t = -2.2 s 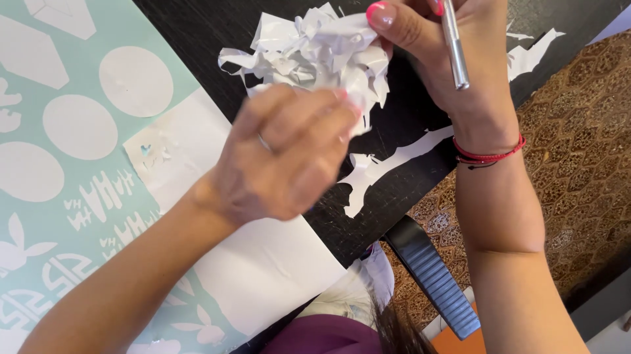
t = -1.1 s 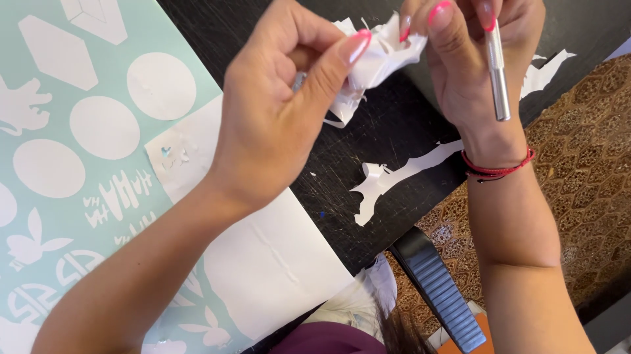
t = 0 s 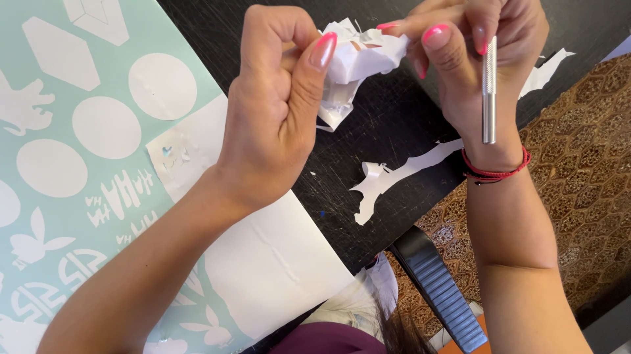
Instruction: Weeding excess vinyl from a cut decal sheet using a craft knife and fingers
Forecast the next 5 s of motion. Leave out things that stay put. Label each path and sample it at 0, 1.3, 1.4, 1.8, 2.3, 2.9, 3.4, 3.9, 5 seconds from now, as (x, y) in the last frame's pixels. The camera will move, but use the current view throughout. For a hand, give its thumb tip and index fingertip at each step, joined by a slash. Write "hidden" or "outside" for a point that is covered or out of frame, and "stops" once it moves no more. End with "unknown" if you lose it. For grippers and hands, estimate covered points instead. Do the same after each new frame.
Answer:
silver craft knife: (489, 74) (482, 77) (482, 78) (474, 83) (503, 68) (538, 51) (564, 174) (464, 147) (488, 176)
large crumpled wad of white vinyl: (350, 67) (335, 74) (335, 79) (333, 86) (342, 94) (340, 92) (343, 97) (340, 95) (352, 100)
thin white vinyl strip: hidden hidden hidden hidden hidden (453, 55) (435, 81) (417, 106) (420, 112)
left hand: (320, 48)/(314, 53) (396, 133)/(380, 143) (397, 148)/(389, 156) (365, 175)/(383, 164) (353, 180)/(377, 178) (371, 200)/(359, 195) (380, 206)/(370, 193) (370, 206)/(362, 197) (423, 140)/(394, 118)
right hand: (438, 24)/(482, 45) (404, 86)/(468, 58) (402, 88)/(471, 59) (394, 91)/(469, 58) unknown

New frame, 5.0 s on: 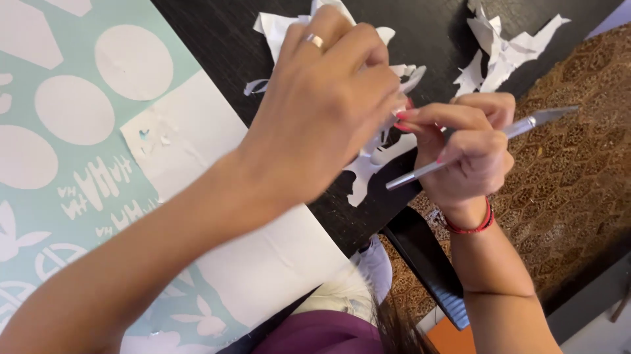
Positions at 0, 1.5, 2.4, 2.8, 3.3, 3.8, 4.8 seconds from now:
silver craft knife: (483, 146) (486, 131) (480, 129) (522, 136) (493, 212) (530, 245) (499, 196)
large crumpled wad of white vinyl: (340, 69) (361, 86) (339, 72) (334, 69) stops
jagged white vinyl scrap: hidden hidden hidden (396, 28) (400, 209) (404, 255) (391, 215)
left hand: (416, 110)/(385, 86) (379, 76)/(382, 95) outside (327, 27)/(400, 7) (387, 236)/(422, 229) (355, 269)/(362, 183) (308, 279)/(329, 190)
right hand: (418, 124)/(444, 151) (421, 109)/(469, 137) (419, 109)/(465, 131) (474, 139)/(511, 123) (426, 181)/(483, 193) (466, 219)/(513, 219) (434, 165)/(481, 182)

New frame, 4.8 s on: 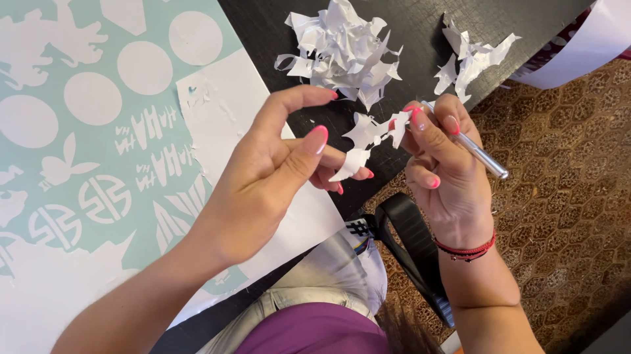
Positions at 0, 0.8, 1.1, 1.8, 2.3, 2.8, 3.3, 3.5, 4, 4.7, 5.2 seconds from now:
silver craft knife: (463, 140) (465, 141) (460, 143) (441, 150) (461, 143) (409, 249) (412, 225) (398, 219) (388, 228) (474, 124) (513, 77)
jagged white vinyl scrap: (380, 138) (393, 129) (394, 130) (383, 175) (400, 161) (345, 250) (351, 230) (340, 213) (333, 227) hidden hidden
left hand: (319, 134)/(336, 102) (330, 151)/(328, 116) (321, 140)/(329, 114) (363, 152)/(363, 188) (367, 172)/(369, 190) (331, 234)/(325, 268) (318, 209)/(334, 198) (340, 235)/(329, 184) (340, 249)/(345, 229) (282, 266)/(292, 252) (283, 260)/(296, 248)
right hand: (415, 116)/(451, 132) (420, 123)/(453, 139) (418, 128)/(446, 143) (401, 154)/(436, 156) (491, 146)/(447, 136) (361, 266)/(396, 255) (377, 229)/(403, 227) (357, 228)/(392, 223) (353, 235)/(384, 240) (543, 91)/(547, 90) (556, 64)/(554, 63)

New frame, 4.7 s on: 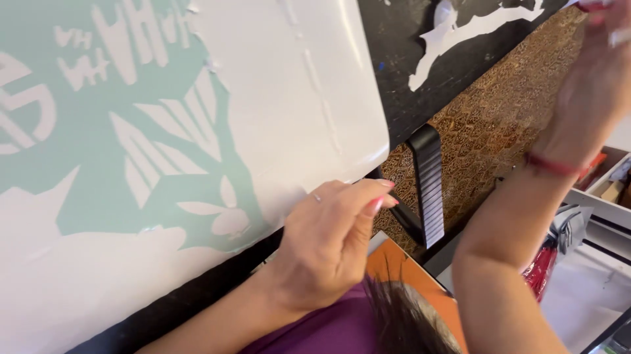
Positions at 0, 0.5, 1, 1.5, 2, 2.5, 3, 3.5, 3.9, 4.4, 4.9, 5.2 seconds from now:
silver craft knife: (538, 37) outside outside outside outside outside (603, 2) outside (596, 1) (599, 8) (624, 114) outside
jagged white vinyl scrap: hidden hidden hidden hidden hidden hidden hidden hidden hidden hidden (577, 39) (625, 17)
left hand: (374, 206)/(387, 187) (357, 196)/(372, 181) (360, 182)/(370, 170) (345, 179)/(355, 169) (328, 148)/(331, 142) (364, 124)/(374, 124) (373, 137)/(380, 140) (363, 144)/(371, 152) (380, 134)/(385, 141) (452, 106)/(456, 93) outside/(594, 20) outside/(621, 3)
right hand: (603, 8)/(607, 9) outside outside outside outside outside outside outside outside outside (598, 78)/(579, 79) (590, 79)/(613, 95)

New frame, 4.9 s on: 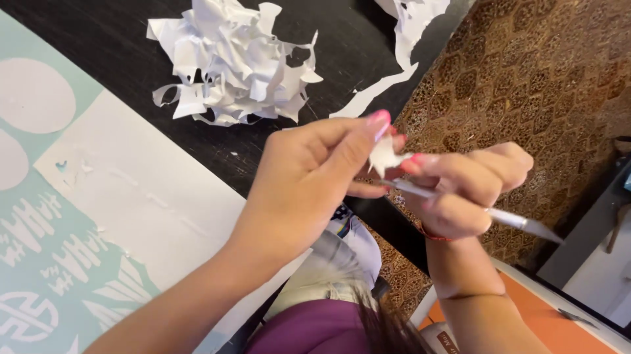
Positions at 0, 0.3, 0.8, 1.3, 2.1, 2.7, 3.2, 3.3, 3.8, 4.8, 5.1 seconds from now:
silver craft knife: (473, 208) (484, 217) (472, 220) (469, 223) (464, 266) (458, 206) (486, 149) (476, 153) (463, 157) (461, 183) (458, 186)
jagged white vinyl scrap: (385, 157) (376, 161) (366, 171) (361, 171) (374, 174) (357, 182) (325, 205) (330, 201) (335, 187) (322, 182) (334, 194)
small white vinyl piece: hidden hidden hidden hidden hidden hidden (413, 148) (401, 154) (385, 154) (372, 159) (383, 146)
left hand: (378, 130)/(398, 133) (363, 138)/(389, 133) (351, 145)/(378, 146) (344, 150)/(371, 139) (371, 213)/(384, 212) (348, 217)/(364, 221) (307, 225)/(318, 251) (312, 225)/(321, 253) (318, 213)/(343, 210) (309, 208)/(335, 201) (310, 221)/(344, 212)
right hand: (426, 182)/(428, 174) (411, 190)/(448, 196) (396, 190)/(432, 218) (389, 191)/(403, 211) (401, 221)/(421, 250) (387, 194)/(444, 199) (430, 151)/(457, 149) (421, 154)/(452, 153) (408, 155)/(440, 152) (402, 165)/(440, 173) (409, 159)/(446, 172)

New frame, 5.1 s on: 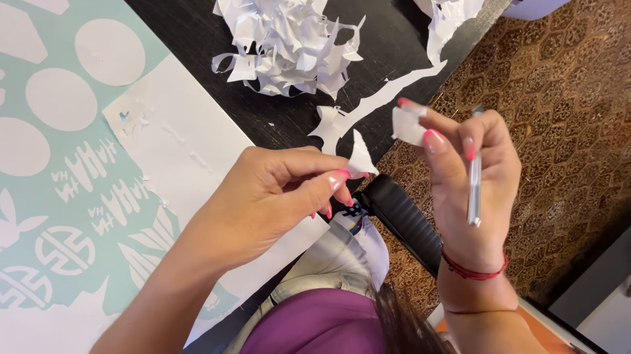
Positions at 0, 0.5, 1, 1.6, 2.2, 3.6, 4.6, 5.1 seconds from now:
silver craft knife: (475, 165) (445, 218) (431, 207) (427, 216) (435, 199) (450, 194) (447, 192) (449, 209)
jagged white vinyl scrap: (361, 158) (363, 185) (355, 184) (348, 191) (356, 161) (344, 173) (361, 197) (383, 252)
small white vinyl piece: (408, 125) (377, 185) hidden hidden hidden (390, 171) (405, 184) hidden
left hand: (338, 179)/(368, 178) (354, 198)/(370, 217) (357, 198)/(353, 220) (350, 159)/(350, 215) (331, 176)/(318, 137) (330, 167)/(305, 166) (349, 188)/(345, 173) (350, 223)/(392, 185)
right hand: (432, 139)/(465, 151) (387, 193)/(422, 220) (376, 185)/(420, 204) (383, 182)/(406, 218) (378, 166)/(414, 195) (398, 177)/(434, 181) (404, 185)/(416, 168) (431, 183)/(406, 142)

